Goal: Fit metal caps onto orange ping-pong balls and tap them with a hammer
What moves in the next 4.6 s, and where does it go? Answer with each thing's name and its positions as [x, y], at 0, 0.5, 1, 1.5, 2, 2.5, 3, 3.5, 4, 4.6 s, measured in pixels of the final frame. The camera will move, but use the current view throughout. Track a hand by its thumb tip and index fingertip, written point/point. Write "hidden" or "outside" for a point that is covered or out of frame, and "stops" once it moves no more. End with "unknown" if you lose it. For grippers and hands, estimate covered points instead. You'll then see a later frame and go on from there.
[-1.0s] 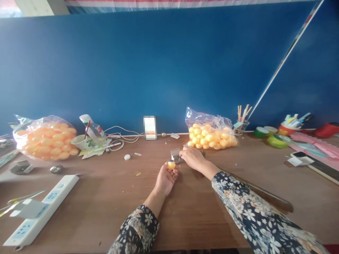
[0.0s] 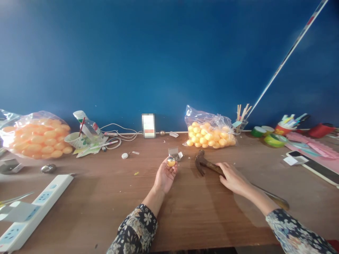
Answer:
claw hammer with wooden handle: [238, 180] [230, 189] [216, 207] [220, 208] [224, 210] [222, 210] [222, 211] [220, 211] [217, 208] [220, 209]
orange ball with metal cap: [171, 162] [173, 162] [175, 165] [175, 164] [178, 164] [179, 168] [177, 166] [176, 164] [175, 165] [178, 165]
left hand: [168, 161]/[171, 158] [171, 162]/[171, 157] [175, 165]/[173, 160] [177, 167]/[173, 159] [178, 168]/[177, 161] [179, 169]/[179, 161] [175, 166]/[178, 163] [173, 165]/[174, 159] [176, 168]/[173, 161] [180, 170]/[175, 161]
right hand: [223, 173]/[215, 165] [214, 178]/[211, 177] [200, 187]/[197, 191] [203, 188]/[199, 190] [207, 191]/[201, 191] [207, 189]/[203, 194] [206, 189]/[200, 191] [204, 187]/[198, 189] [203, 188]/[198, 190] [203, 189]/[199, 193]

